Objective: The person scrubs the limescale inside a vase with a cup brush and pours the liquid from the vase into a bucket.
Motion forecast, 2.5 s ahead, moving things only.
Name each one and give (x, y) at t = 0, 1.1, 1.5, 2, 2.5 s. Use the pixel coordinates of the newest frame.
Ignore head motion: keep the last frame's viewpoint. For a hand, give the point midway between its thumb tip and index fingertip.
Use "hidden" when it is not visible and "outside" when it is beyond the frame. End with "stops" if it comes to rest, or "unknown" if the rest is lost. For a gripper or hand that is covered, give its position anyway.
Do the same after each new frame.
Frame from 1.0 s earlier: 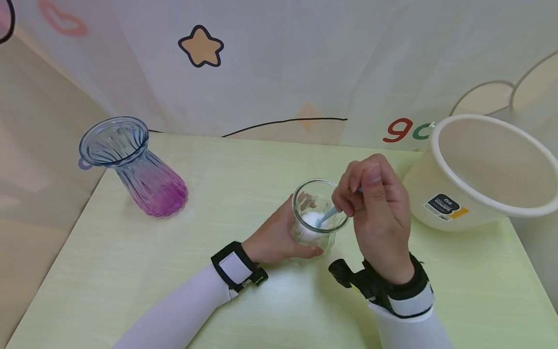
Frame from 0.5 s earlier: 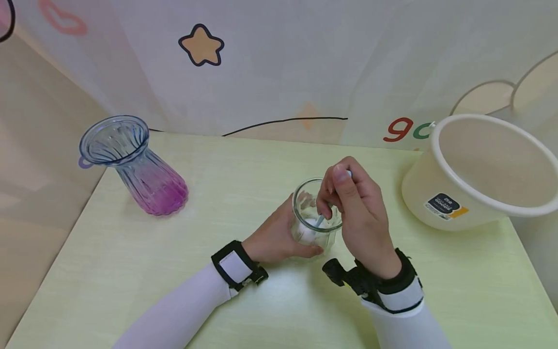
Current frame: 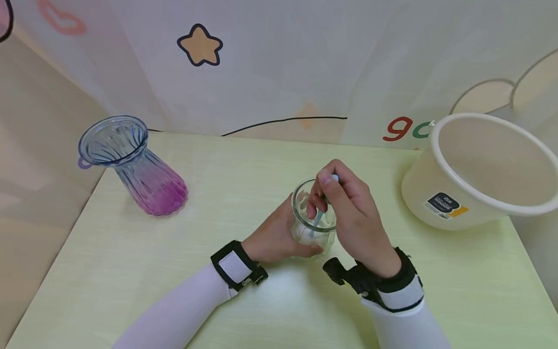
blue-handled sponge cup brush: (319, 215) (330, 208) (325, 209) (315, 212) hidden
right hand: (322, 187) (372, 176) (359, 176) (334, 185) unknown

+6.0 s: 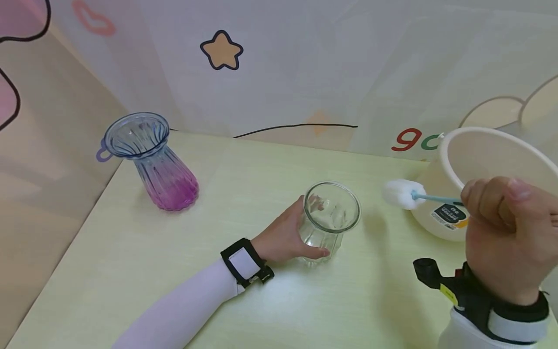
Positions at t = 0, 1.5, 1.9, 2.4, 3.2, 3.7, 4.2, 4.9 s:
blue-handled sponge cup brush: hidden (409, 203) (405, 218) (404, 226) stops

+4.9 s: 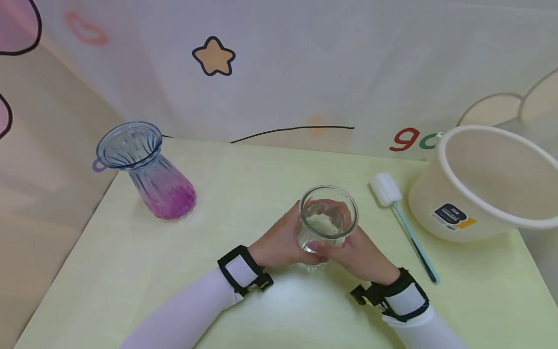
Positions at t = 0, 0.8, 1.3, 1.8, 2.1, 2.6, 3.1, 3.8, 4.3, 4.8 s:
clear glass vase: (323, 229) (321, 229) (320, 231) (320, 231) (320, 227) (335, 212) (375, 197) (417, 191) (441, 182) (447, 180)
left hand: (327, 227) (327, 227) (328, 228) (327, 231) (326, 229) (330, 219) (357, 209) (376, 205) (394, 197) (409, 186)
right hand: (314, 221) (314, 222) (313, 224) (314, 225) (315, 224) (329, 212) (370, 191) (418, 176) (442, 168) (454, 164)

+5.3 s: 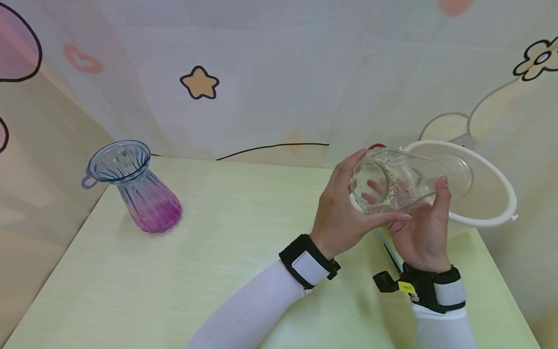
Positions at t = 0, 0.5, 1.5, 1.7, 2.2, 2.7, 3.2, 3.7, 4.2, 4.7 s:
clear glass vase: (410, 180) (414, 179) (419, 177) (416, 179) (411, 182) (397, 185) (365, 192) (339, 200) (316, 208) (315, 207)
left hand: (382, 184) (391, 181) (397, 183) (392, 184) (373, 189) (352, 197) (330, 206) (319, 218) (309, 220) (305, 217)
right hand: (417, 170) (420, 170) (424, 171) (421, 171) (419, 168) (389, 176) (360, 187) (334, 198) (313, 208) (311, 207)

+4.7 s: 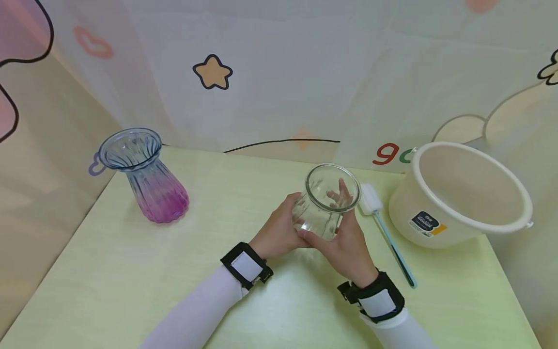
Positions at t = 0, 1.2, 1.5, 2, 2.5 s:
clear glass vase: (324, 205) (252, 163) (238, 160) (220, 154) (211, 149)
left hand: (313, 214) (252, 175) (241, 172) (224, 167) (214, 166)
right hand: (322, 205) (257, 168) (244, 165) (229, 158) (221, 155)

